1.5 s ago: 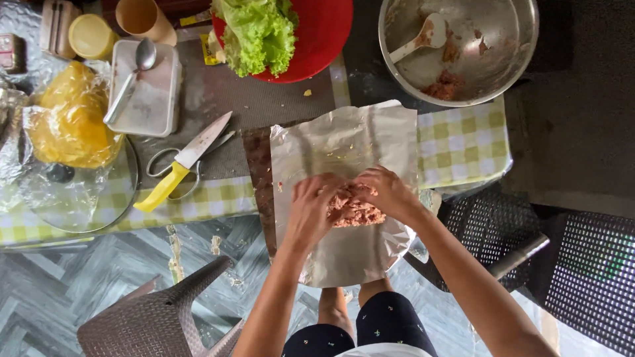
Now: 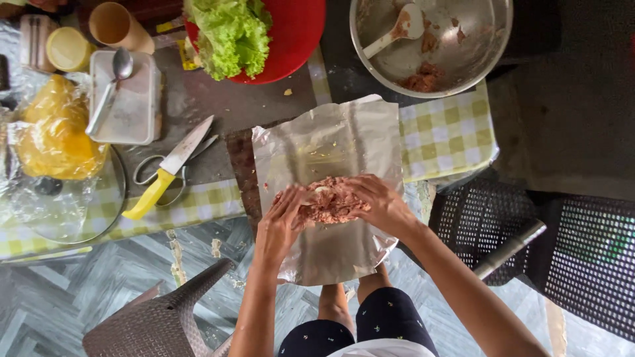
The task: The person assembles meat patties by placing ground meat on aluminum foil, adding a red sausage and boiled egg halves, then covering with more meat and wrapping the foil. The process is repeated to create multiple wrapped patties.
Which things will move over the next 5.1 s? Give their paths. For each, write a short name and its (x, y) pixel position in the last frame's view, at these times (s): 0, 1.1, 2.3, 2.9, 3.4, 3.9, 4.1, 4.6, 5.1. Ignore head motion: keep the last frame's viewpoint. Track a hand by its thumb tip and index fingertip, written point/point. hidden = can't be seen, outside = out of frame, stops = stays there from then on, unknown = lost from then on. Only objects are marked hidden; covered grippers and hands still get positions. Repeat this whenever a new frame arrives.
aluminum foil sheet: (329, 186) (329, 186) (328, 175) (325, 175) (321, 166) (326, 162) (333, 157) (325, 151) (329, 149)
crumpled foil scrap: hidden hidden (396, 223) (408, 235) (473, 117) (482, 101) stops
left hand: (310, 222)/(300, 185) (316, 217)/(312, 184) (300, 259)/(287, 260) (292, 249)/(301, 244) (282, 238)/(287, 235) (276, 179)/(280, 179) (276, 145)/(281, 137) (335, 198)/(319, 160) (328, 193)/(309, 167)
right hand: (348, 218)/(342, 180) (339, 224)/(331, 181) (405, 223)/(396, 219) (423, 239)/(414, 237) (457, 141)/(489, 105) (390, 194)/(386, 187) (357, 210)/(351, 184) (343, 195)/(331, 161) (342, 200)/(348, 158)

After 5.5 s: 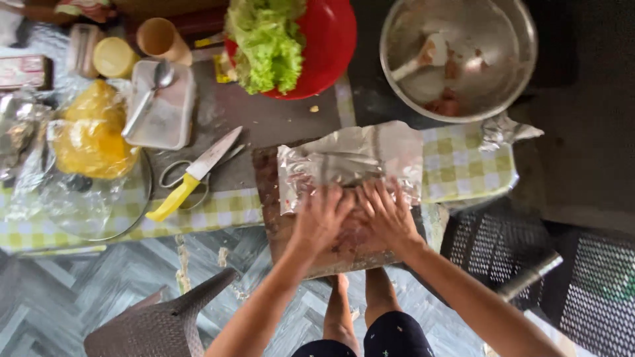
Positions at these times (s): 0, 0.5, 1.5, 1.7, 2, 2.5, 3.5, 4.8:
aluminum foil sheet: (350, 167) (345, 165) (342, 159) (341, 159) (338, 153) (329, 149) (328, 151) (348, 153)
left hand: (340, 212)/(343, 187) (349, 194)/(337, 175) (342, 172)/(331, 163) (334, 153)/(326, 156) (331, 146)/(324, 147) (309, 160)/(296, 134) (294, 161)/(291, 154) (299, 164)/(296, 140)
right hand: (360, 218)/(361, 182) (345, 213)/(356, 175) (357, 183)/(351, 158) (352, 182)/(346, 154) (346, 163)/(343, 145) (334, 165)/(338, 130) (331, 173)/(336, 132) (393, 157)/(389, 136)

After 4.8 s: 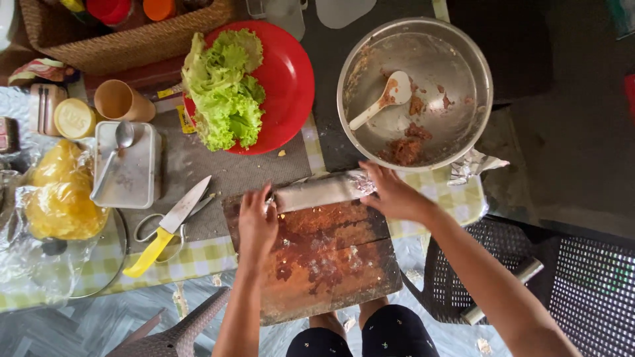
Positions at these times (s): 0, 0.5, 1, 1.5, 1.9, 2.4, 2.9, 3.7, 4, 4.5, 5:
aluminum foil sheet: (320, 191) (319, 191) (318, 186) (319, 185) (318, 184) (317, 182) (321, 182) (326, 201) (305, 227) (313, 226) (286, 220)
left hand: (272, 206)/(268, 182) (271, 207)/(267, 192) (269, 199)/(268, 191) (272, 198)/(270, 191) (277, 195)/(270, 191) (273, 195)/(273, 189) (292, 196)/(270, 166) (317, 214)/(297, 188) (320, 237)/(302, 209) (311, 231)/(317, 223) (246, 236)/(248, 215)
right hand: (366, 193)/(361, 172) (364, 185)/(366, 179) (374, 184)/(369, 178) (371, 189)/(369, 180) (327, 198)/(327, 162) (304, 195)/(297, 169) (344, 184)/(339, 158) (343, 203)/(343, 194) (323, 244)/(319, 197) (302, 218)/(298, 213) (314, 216)/(307, 194)

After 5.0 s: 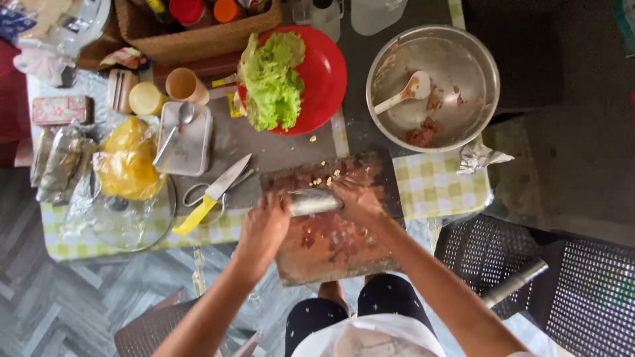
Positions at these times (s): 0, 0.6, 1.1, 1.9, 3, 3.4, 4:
aluminum foil sheet: (314, 202) (324, 214) (321, 214) (335, 211) (335, 217) (309, 242) (150, 205)
left hand: (281, 211)/(283, 194) (298, 224)/(294, 235) (294, 219)/(292, 217) (307, 221)/(284, 205) (336, 233)/(324, 204) (295, 250)/(291, 233) (76, 186)/(50, 185)
right hand: (336, 204)/(332, 183) (357, 214)/(339, 192) (352, 220)/(337, 195) (368, 216)/(372, 193) (349, 226)/(345, 203) (323, 247)/(306, 225) (147, 216)/(148, 190)

